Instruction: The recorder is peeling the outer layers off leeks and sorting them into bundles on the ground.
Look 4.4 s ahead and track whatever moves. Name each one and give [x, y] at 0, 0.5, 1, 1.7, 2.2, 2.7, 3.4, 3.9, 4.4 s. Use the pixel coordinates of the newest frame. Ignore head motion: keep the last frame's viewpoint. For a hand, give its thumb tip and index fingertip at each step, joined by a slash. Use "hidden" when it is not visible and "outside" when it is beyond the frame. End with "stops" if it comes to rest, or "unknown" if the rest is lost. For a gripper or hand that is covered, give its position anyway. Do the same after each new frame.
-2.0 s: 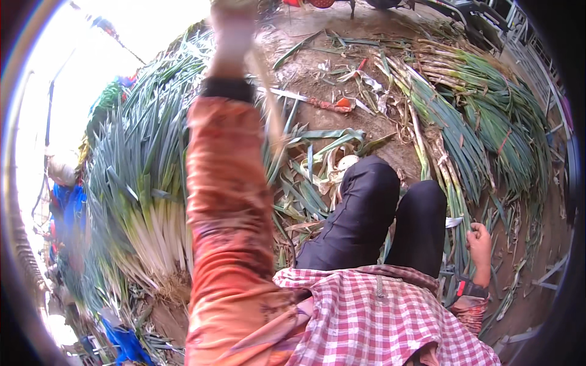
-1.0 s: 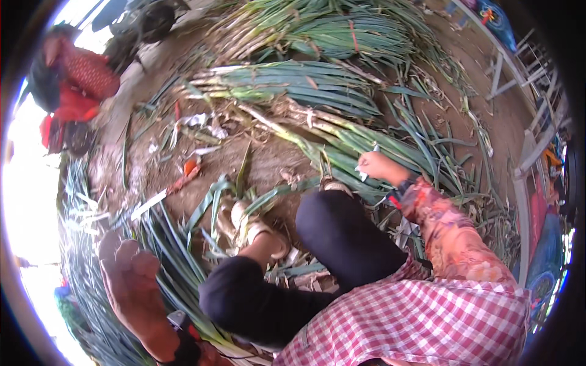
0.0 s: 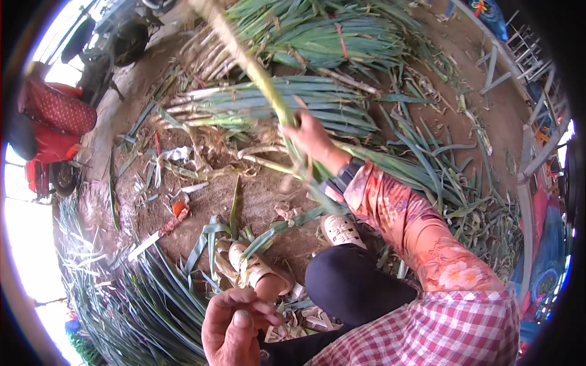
leek: [287, 119] [320, 133] [236, 276] [246, 262] [232, 219] [222, 246] [190, 221] [193, 274] [204, 295]
left hand: [229, 330]/[238, 315] [251, 216]/[247, 199] [158, 212]/[152, 187] [174, 190]/[183, 180] [158, 191]/[164, 178] [165, 197]/[168, 184] [92, 246]/[105, 228] [97, 260]/[112, 236] [94, 286]/[108, 258]
right hand: [284, 128]/[288, 121] [318, 107]/[302, 105] [306, 254]/[309, 231] [290, 252]/[285, 233] [404, 197]/[414, 165] [278, 238]/[273, 229] [443, 184]/[446, 171] [291, 250]/[305, 230] [293, 237]/[302, 234]

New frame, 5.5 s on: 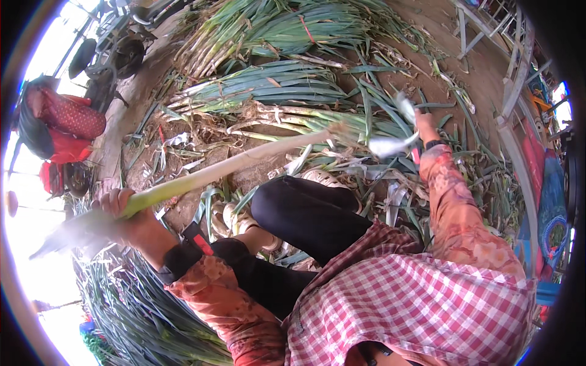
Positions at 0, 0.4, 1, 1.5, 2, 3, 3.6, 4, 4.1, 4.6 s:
leek: [179, 187] [188, 177] [169, 155] [105, 190] [137, 352] hidden hidden hidden hidden hidden
leek: hidden [290, 145] [290, 145] [290, 145] [290, 145] [287, 144] [257, 143] [202, 125] [200, 127] [152, 116]
left hand: [86, 233]/[98, 213] [101, 207]/[111, 188] [164, 135]/[178, 138] [101, 169]/[104, 176] [145, 346]/[141, 349] [179, 268]/[200, 261] [179, 239]/[190, 234] [193, 155]/[177, 136] [203, 143]/[189, 131] [156, 114]/[151, 106]
right hand: [407, 103]/[411, 112] [253, 171]/[250, 155] [271, 156]/[282, 174] [381, 100]/[383, 115] [371, 141]/[378, 150] [292, 157]/[294, 148] [260, 155]/[261, 149] [213, 121]/[208, 117] [205, 114]/[198, 113] [232, 142]/[225, 107]

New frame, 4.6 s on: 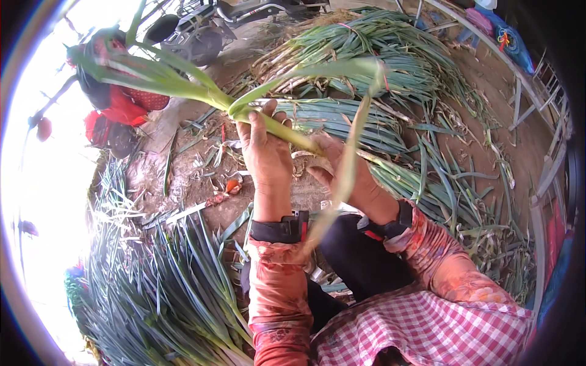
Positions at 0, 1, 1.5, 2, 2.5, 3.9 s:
leek: [252, 117] [312, 105] [273, 153] [275, 153] [252, 174] [256, 153]
left hand: [257, 117]/[250, 106] [312, 186]/[303, 184] [243, 127]/[265, 121] [255, 132]/[271, 120] [182, 156]/[205, 168] [237, 138]/[234, 137]
right hand: [317, 168]/[322, 135] [347, 141]/[339, 141] [364, 178]/[357, 162] [303, 127]/[300, 134] [429, 146]/[426, 154] [291, 168]/[292, 158]

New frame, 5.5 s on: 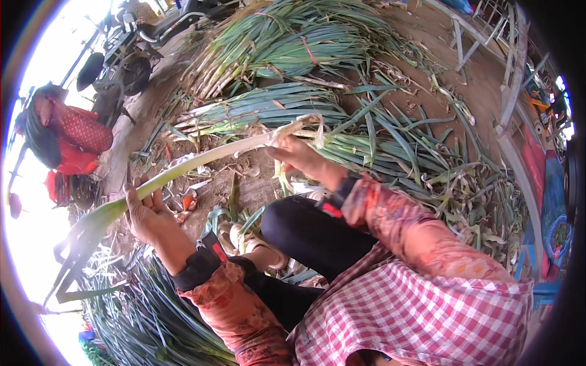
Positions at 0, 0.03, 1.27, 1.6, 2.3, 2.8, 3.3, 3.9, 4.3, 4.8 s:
leek: [179, 171] [179, 171] [187, 206] [164, 227] [165, 158] [253, 155] [217, 183] [234, 175] [229, 179] [243, 182]
left hand: [127, 192]/[131, 186] [126, 192]/[131, 186] [112, 223]/[117, 221] [110, 238]/[109, 240] [171, 162]/[188, 167] [262, 169]/[270, 175] [215, 174]/[220, 180] [233, 183]/[240, 190] [226, 179]/[228, 181] [238, 181]/[240, 184]
right hand: [278, 153]/[280, 151] [266, 150]/[268, 149] [325, 173]/[333, 177] [401, 163]/[406, 156] [284, 198]/[283, 191] [315, 190]/[321, 202] [334, 230]/[334, 218] [327, 216]/[324, 202] [333, 222]/[331, 209] [336, 217]/[332, 203]

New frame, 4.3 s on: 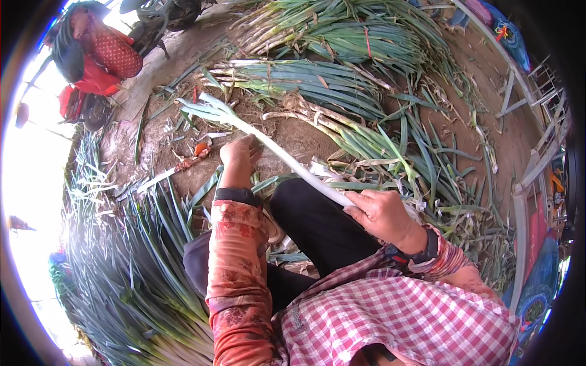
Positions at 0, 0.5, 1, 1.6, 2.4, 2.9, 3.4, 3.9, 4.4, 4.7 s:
leek: [259, 135] [271, 143] [272, 129] [263, 129] [205, 120] [199, 112] [200, 115] [217, 136] [213, 148] [186, 157]
white leek peel: hidden hidden hidden hidden hidden [280, 144] [264, 138] [341, 110] [392, 128] [414, 154]
left hand: [252, 134]/[253, 138] [264, 141]/[265, 145] [240, 110]/[245, 113] [221, 132]/[230, 144] [194, 110]/[197, 109] [181, 102]/[196, 94] [200, 102]/[210, 94] [181, 102]/[186, 114] [157, 123]/[166, 136] [127, 147]/[136, 151]
right hand: [352, 211]/[355, 197] [356, 207]/[357, 192] [352, 181]/[353, 182] [357, 197]/[351, 177] [302, 160]/[305, 157] [297, 148]/[296, 161] [271, 145]/[268, 158] [344, 107]/[337, 118] [392, 125]/[388, 131] [413, 142]/[411, 147]

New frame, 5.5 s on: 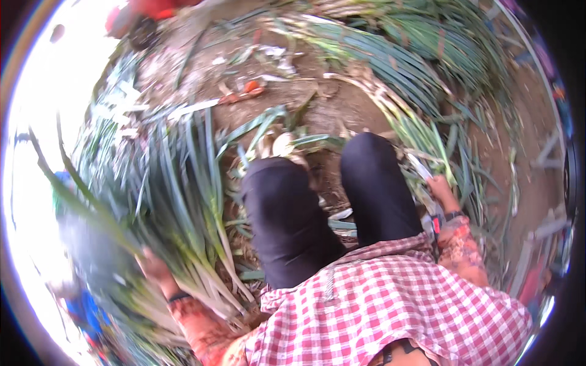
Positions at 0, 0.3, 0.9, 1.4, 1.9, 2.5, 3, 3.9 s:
leek: [142, 256] [204, 272] hidden hidden hidden hidden hidden hidden
leek: hidden [425, 124] [420, 130] [435, 101] hidden [403, 51] [349, 21] [314, 4]
left hand: [146, 240]/[148, 243] [196, 223]/[194, 223] [194, 151]/[192, 148] [166, 153]/[173, 137] [388, 81]/[379, 80] [348, 13]/[343, 31] outside outside
right hand: [428, 180]/[429, 187] [427, 188]/[434, 189] [408, 123]/[416, 117] [428, 101]/[433, 95] unknown

